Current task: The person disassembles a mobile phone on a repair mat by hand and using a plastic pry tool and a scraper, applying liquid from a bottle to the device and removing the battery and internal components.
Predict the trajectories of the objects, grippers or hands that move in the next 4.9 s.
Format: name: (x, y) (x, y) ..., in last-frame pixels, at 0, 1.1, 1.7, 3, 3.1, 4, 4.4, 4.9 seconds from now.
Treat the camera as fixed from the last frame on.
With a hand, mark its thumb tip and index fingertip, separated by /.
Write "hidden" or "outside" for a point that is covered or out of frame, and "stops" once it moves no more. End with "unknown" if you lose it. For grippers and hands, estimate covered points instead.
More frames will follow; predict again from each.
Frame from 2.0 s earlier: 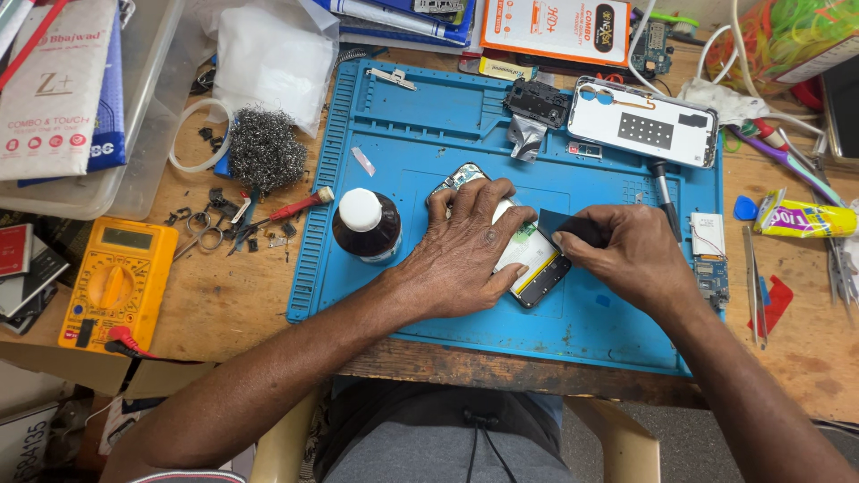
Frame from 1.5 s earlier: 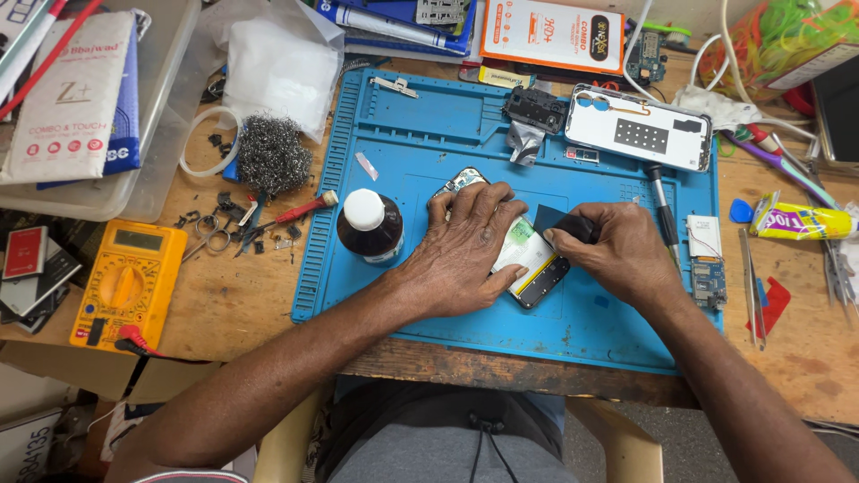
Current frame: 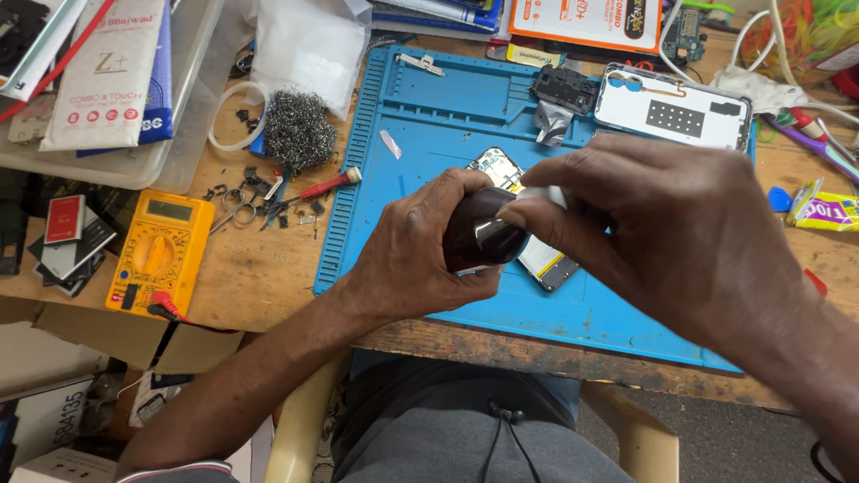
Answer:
opened smartphone: (526, 223) (526, 223) (526, 223) (550, 208) stops
white battery with yellow edges: (540, 251) (540, 251) (540, 251) (558, 209) stops
dark brown bottle: (483, 231) (465, 230) (646, 274) (655, 203) (654, 203) (651, 194) stops
white bottle cap: (542, 203) (643, 233) (646, 241) stops
left hand: (501, 264)/(494, 190) (490, 281)/(486, 207) (491, 256)/(544, 156) (512, 212)/(510, 187) stops
right hand: (523, 224)/(542, 185) (638, 244)/(654, 209) (603, 317)/(629, 271) (702, 234)/(669, 174) (699, 234)/(666, 175) (687, 209)/(660, 173) (689, 209)/(660, 174) (693, 213)/(663, 177)

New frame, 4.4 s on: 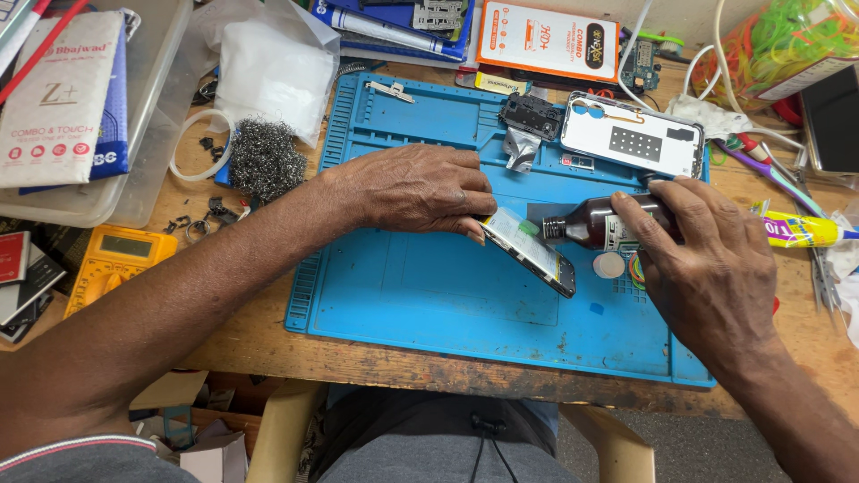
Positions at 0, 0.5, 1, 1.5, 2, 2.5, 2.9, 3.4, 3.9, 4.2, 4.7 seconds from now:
opened smartphone: (514, 239) (515, 239) (514, 240) (513, 240) (512, 240) (508, 240) (505, 247) stops
white battery with yellow edges: (522, 240) (523, 240) (522, 241) (521, 241) (522, 248) (518, 248) (515, 254) stops
thin dark plastic pry card: (545, 212) (545, 212) (545, 212) (545, 212) (545, 212) (545, 212) (545, 212) (549, 223) (546, 219) (537, 216) (520, 201)
dark brown bottle: (611, 223) (614, 225) (610, 222) (641, 224) (856, 296) outside (794, 249) stops
left hand: (480, 242)/(480, 215) (481, 241)/(479, 215) (480, 242)/(477, 216) (478, 243)/(479, 215) (466, 261)/(486, 212) (462, 260)/(487, 208) (461, 267)/(500, 198) (456, 275)/(495, 200) (456, 274)/(493, 200) (454, 275)/(493, 202) (454, 276)/(481, 212)
right hand: (649, 236)/(620, 203) (653, 240)/(623, 206) (648, 236)/(620, 202) (652, 261)/(661, 190) (771, 310)/(845, 295) (798, 283)/outside (732, 275)/(768, 257) (555, 235)/(562, 227) (547, 233)/(556, 233) (538, 229)/(546, 229) (523, 215)/(534, 218)

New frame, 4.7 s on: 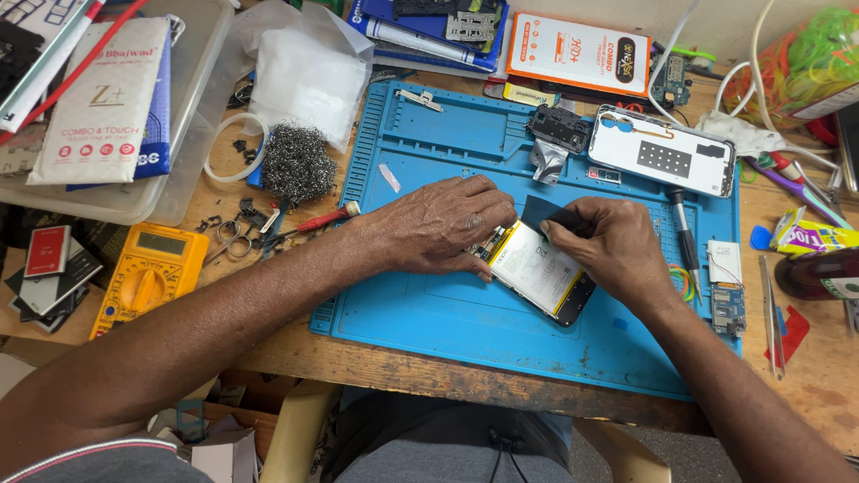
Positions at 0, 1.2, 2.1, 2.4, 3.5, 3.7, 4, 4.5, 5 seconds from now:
opened smartphone: (526, 262) (527, 261) (520, 266) (509, 262) (509, 259) (509, 261) (510, 259) (505, 265) (495, 294)
white battery with yellow edges: (537, 270) (536, 268) (532, 273) (527, 269) hidden hidden hidden (500, 278) (514, 298)
thin dark plastic pry card: (546, 216) (580, 237) (602, 220) stops
left hand: (478, 288)/(508, 226) (483, 285)/(505, 225) (484, 295)/(515, 212) (491, 306)/(496, 212) (512, 271)/(511, 212) (509, 263)/(514, 202) (512, 257)/(519, 203) (507, 292)/(510, 214) (457, 296)/(481, 253)
right hand: (548, 230)/(558, 233) (574, 253)/(586, 253) (552, 263)/(568, 253) (557, 259)/(569, 251) (527, 248)/(508, 268) (529, 250)/(510, 269) (531, 254)/(511, 269) (532, 249)/(512, 264) (525, 283)/(547, 250)

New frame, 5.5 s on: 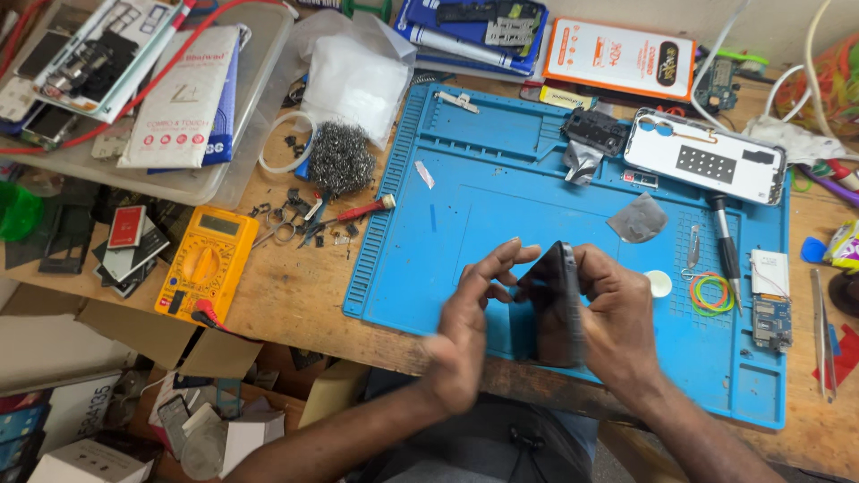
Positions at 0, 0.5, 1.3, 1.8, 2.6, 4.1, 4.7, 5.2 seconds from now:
opened smartphone: (553, 306) (482, 281) (490, 381) (498, 386) (530, 365) hidden hidden hidden
white battery with yellow edges: (516, 294) (493, 301) (489, 408) (497, 410) hidden hidden hidden hidden
left hand: (415, 330)/(510, 239) (435, 287)/(502, 231) (452, 401)/(498, 355) (464, 401)/(496, 347) (522, 382)/(571, 340) (547, 319)/(547, 329) unknown
right hand: (541, 280)/(546, 274) (524, 285)/(531, 284) (517, 417)/(542, 422) (523, 418)/(533, 416) (546, 389)/(553, 357) (582, 383)/(604, 399) (572, 397)/(587, 408) (566, 401)/(577, 412)

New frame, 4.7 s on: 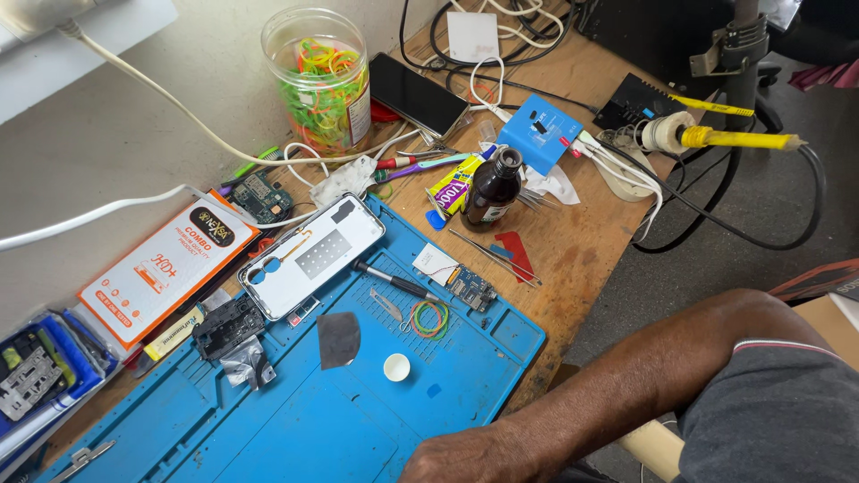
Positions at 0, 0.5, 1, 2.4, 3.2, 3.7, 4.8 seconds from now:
opened smartphone: hidden hidden hidden outside (178, 473) outside outside
white battery with yellow edges: hidden hidden hidden (320, 459) (225, 406) (234, 460) outside
right hand: outside outside outside (341, 442)/(359, 443) (244, 428)/(234, 410) (271, 453)/(240, 440) outside

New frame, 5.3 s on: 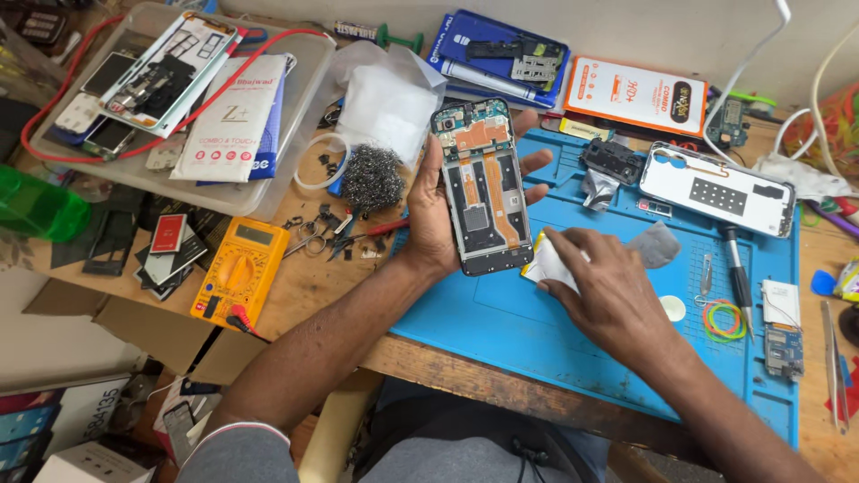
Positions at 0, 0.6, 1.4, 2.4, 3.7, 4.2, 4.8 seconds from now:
opened smartphone: (483, 186) (515, 217) (524, 224) (524, 228) (528, 236) (517, 230) (517, 227)
white battery with yellow edges: (550, 263) (794, 192) (715, 156) (624, 132) (616, 130) stops
left hand: (424, 132)/(510, 114) (476, 154)/(526, 141) (486, 158)/(530, 146) (480, 159)/(529, 147) (488, 162)/(539, 153) (478, 155)/(534, 147) (476, 163)/(538, 152)
right hand: (541, 287)/(551, 229) (817, 154)/(811, 138) (732, 125)/(726, 106) (655, 123)/(658, 96) (523, 215)/(522, 197) (523, 221)/(530, 205) (499, 236)/(511, 245)

